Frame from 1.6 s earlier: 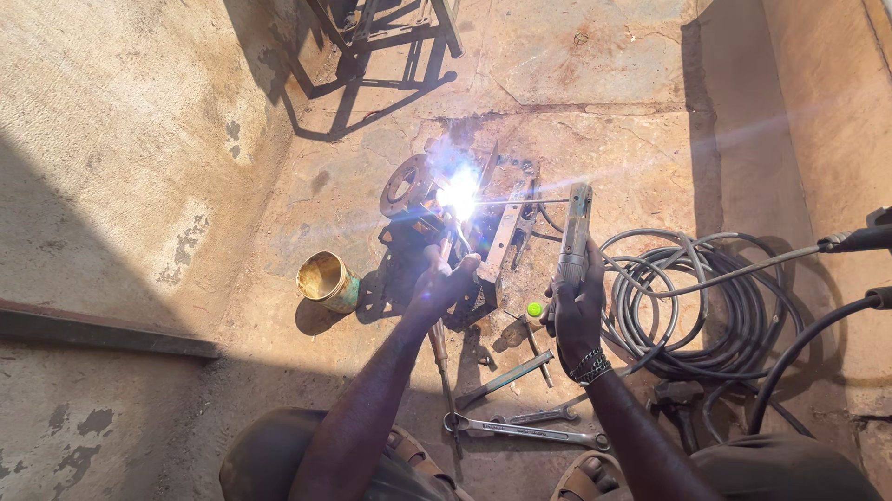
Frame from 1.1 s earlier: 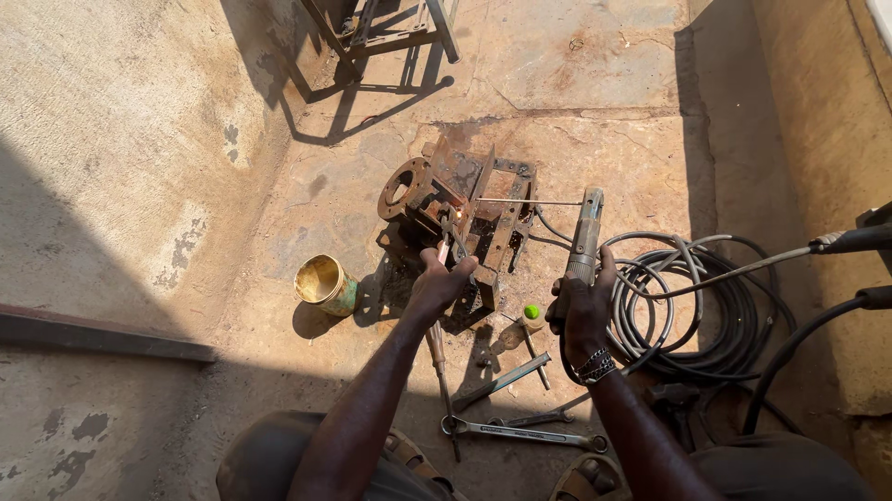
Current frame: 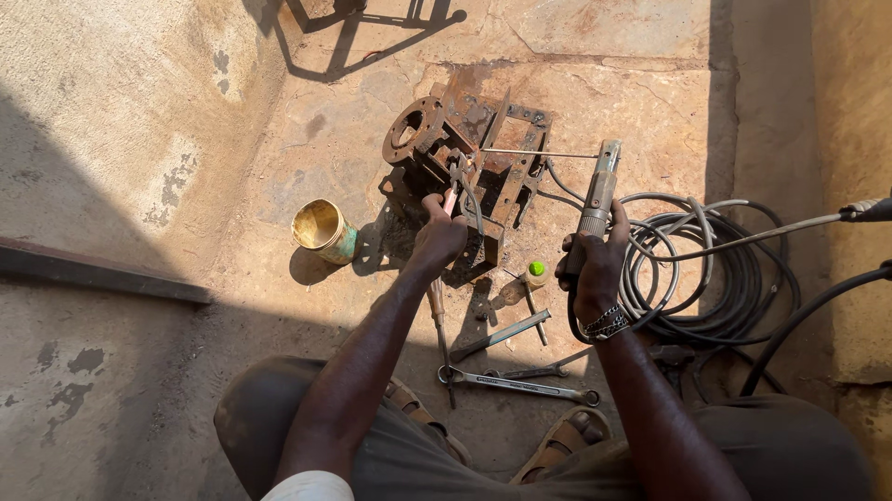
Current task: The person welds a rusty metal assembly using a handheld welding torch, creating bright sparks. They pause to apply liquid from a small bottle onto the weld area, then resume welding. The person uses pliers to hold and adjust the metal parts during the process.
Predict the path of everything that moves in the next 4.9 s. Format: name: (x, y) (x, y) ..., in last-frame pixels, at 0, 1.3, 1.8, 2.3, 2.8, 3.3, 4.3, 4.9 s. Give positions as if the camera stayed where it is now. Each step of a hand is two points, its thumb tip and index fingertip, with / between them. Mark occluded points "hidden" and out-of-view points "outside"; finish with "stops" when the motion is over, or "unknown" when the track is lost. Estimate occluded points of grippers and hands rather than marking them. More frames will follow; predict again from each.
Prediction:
welding electrode holder with rod: (595, 212) (592, 212) (591, 211) (591, 211) (593, 206) (621, 184) (676, 165) (667, 170)
red-handled pliers: (461, 191) (461, 189) (461, 189) (462, 189) (468, 203) (415, 287) (378, 302) (378, 302)
left hand: (458, 220)/(436, 196) (473, 223)/(437, 197) (477, 222)/(436, 197) (478, 222)/(437, 200) (493, 227)/(443, 215) (426, 314)/(386, 294) (298, 378)/(315, 373) (279, 149)/(293, 141)
right hand: (584, 233)/(610, 200) (588, 231)/(610, 198) (590, 231)/(610, 198) (596, 227)/(609, 197) (606, 219)/(612, 193) (627, 193)/(640, 171) (639, 181)/(648, 180) (611, 210)/(635, 198)

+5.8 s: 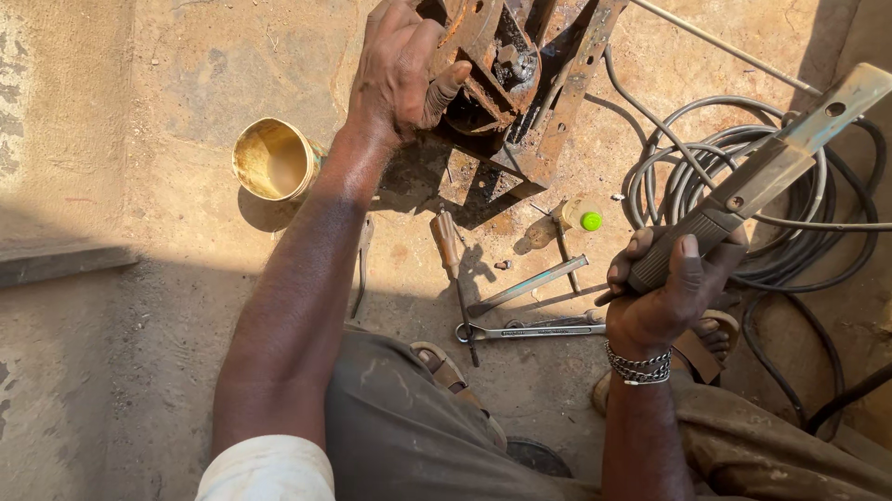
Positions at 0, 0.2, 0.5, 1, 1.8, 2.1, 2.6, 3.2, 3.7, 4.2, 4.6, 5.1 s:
welding electrode holder with rod: (753, 184) (759, 208) (761, 206) (795, 211) (783, 236) (762, 213) (695, 186) (704, 142) (712, 95) (709, 75) (709, 119) (662, 147)
rusty metal assembly with round flange: (478, 63) (489, 71) (483, 74) (501, 55) (480, 64) (488, 55) (477, 38) (486, 40) (492, 42) (482, 40) stops
left hand: (475, 66)/(446, 22) (478, 7)/(456, 5) (474, 78)/(456, 12) outside outside/(439, 33) outside/(447, 32) (450, 32)/(407, 1) (447, 68)/(430, 8) (444, 58)/(437, 18) (438, 68)/(423, 12) (411, 128)/(404, 74) (439, 135)/(446, 110)
right hand: (692, 238)/(718, 213) (699, 250)/(738, 221) (701, 251)/(746, 214) (719, 262)/(771, 220) (698, 300)/(741, 256) (684, 286)/(726, 246) (644, 258)/(689, 216) (660, 216)/(705, 168) (681, 166)/(720, 113) (686, 158)/(730, 100) (692, 185)/(739, 132) (657, 206)/(694, 156)

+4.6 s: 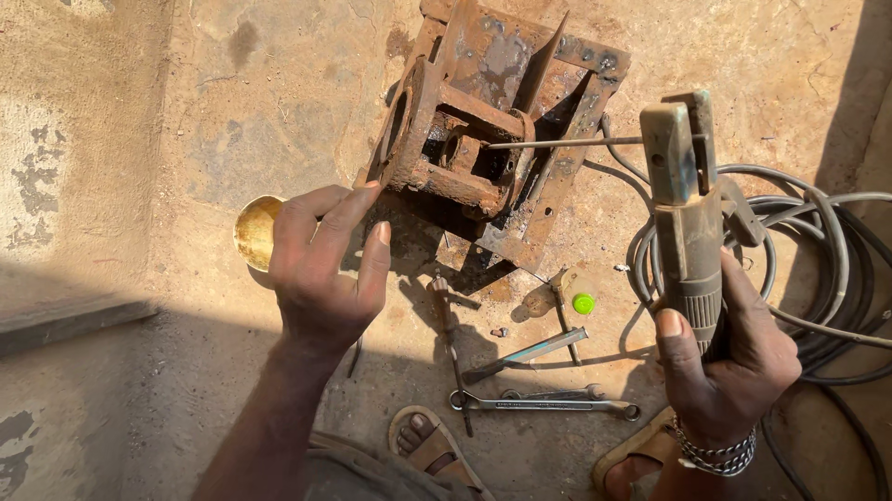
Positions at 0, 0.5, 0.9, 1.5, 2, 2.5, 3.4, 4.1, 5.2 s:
welding electrode holder with rod: (689, 230) (646, 245) (618, 230) (609, 217) (644, 235) (641, 244) (578, 230) stops
left hand: (379, 231)/(367, 186) (398, 246)/(401, 227) (388, 251)/(390, 227) (373, 194)/(367, 161) (431, 138)/(426, 123) (416, 127)/(403, 101) (378, 225)/(337, 191) (377, 216)/(334, 182) (384, 214)/(338, 179)
right hand: (669, 300)/(722, 245) (638, 310)/(681, 258) (613, 298)/(658, 244) (598, 280)/(643, 230) (622, 299)/(670, 249) (617, 314)/(672, 266) (565, 285)/(611, 241) stops

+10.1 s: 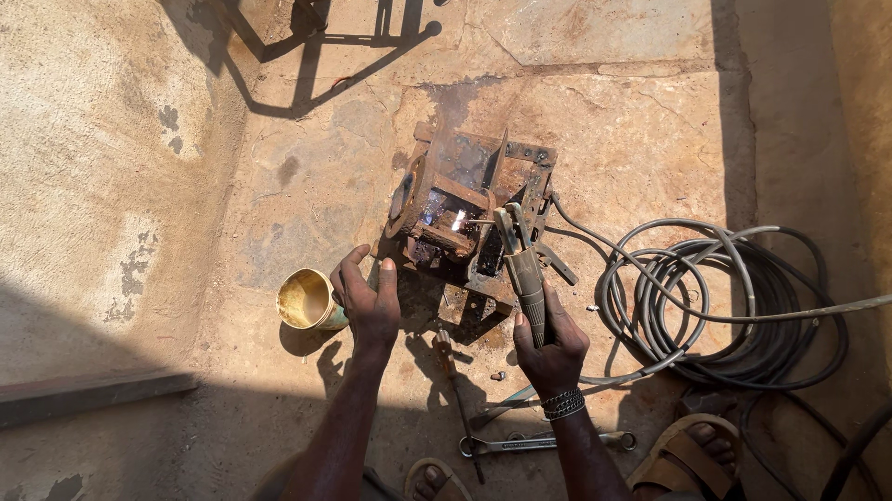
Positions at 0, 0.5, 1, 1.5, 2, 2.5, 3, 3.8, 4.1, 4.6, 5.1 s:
welding electrode holder with rod: (524, 270) (521, 269) (518, 269) (517, 269) (516, 269) (517, 269) (569, 268) (638, 249) (636, 246) (651, 248) (649, 248)
left hand: (390, 264)/(366, 250) (392, 263)/(369, 249) (392, 263)/(369, 249) (388, 266)/(366, 251) (387, 266)/(364, 251) (387, 267)/(365, 252) (374, 262)/(356, 249) (401, 251)/(378, 225) (392, 231)/(379, 203) (395, 231)/(393, 203) (411, 224)/(405, 215)
right hand: (522, 317)/(549, 277) (519, 316)/(546, 276) (518, 315)/(544, 277) (518, 316)/(542, 277) (516, 314)/(542, 276) (516, 314)/(542, 276) (561, 316)/(590, 280) (643, 301)/(632, 272) (648, 295)/(626, 269) (664, 297)/(643, 280) (661, 295)/(640, 278)

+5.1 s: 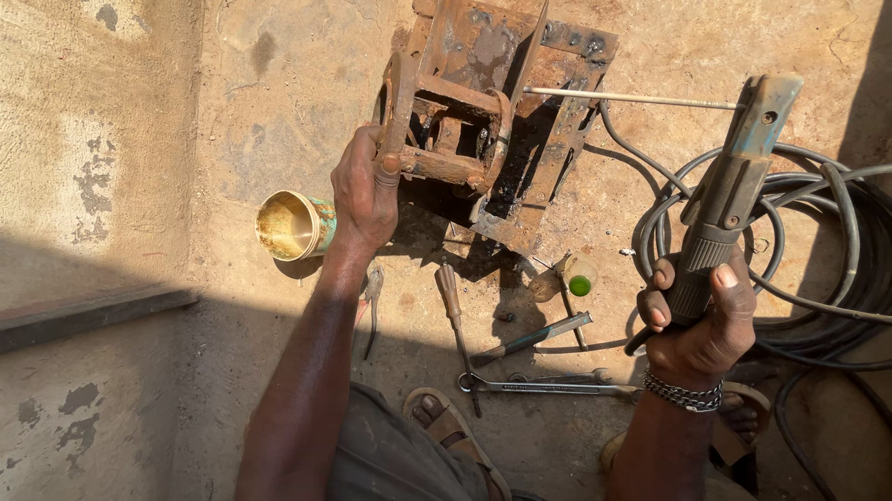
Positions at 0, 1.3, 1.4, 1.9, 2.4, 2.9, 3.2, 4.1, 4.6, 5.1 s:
welding electrode holder with rod: (726, 200) (710, 217) (717, 221) (710, 230) (684, 216) (650, 205) (645, 207) (632, 207) stops
rusty metal assembly with round flange: (443, 128) (462, 106) (461, 105) (464, 99) (455, 103) (425, 141) stops
left hand: (397, 153)/(396, 132) (461, 94)/(431, 65) (468, 91)/(427, 52) (471, 86)/(436, 42) (439, 102)/(399, 54) (347, 156)/(312, 109) (336, 225)/(296, 167) (342, 287)/(290, 220) (351, 292)/(298, 220) (356, 292)/(303, 221)
right hand: (727, 269)/(702, 239) (684, 296)/(699, 235) (683, 298)/(705, 236) (677, 300)/(705, 244) (651, 282)/(692, 237) (624, 263)/(663, 222) (617, 261)/(656, 220) (605, 256)/(638, 217) stops

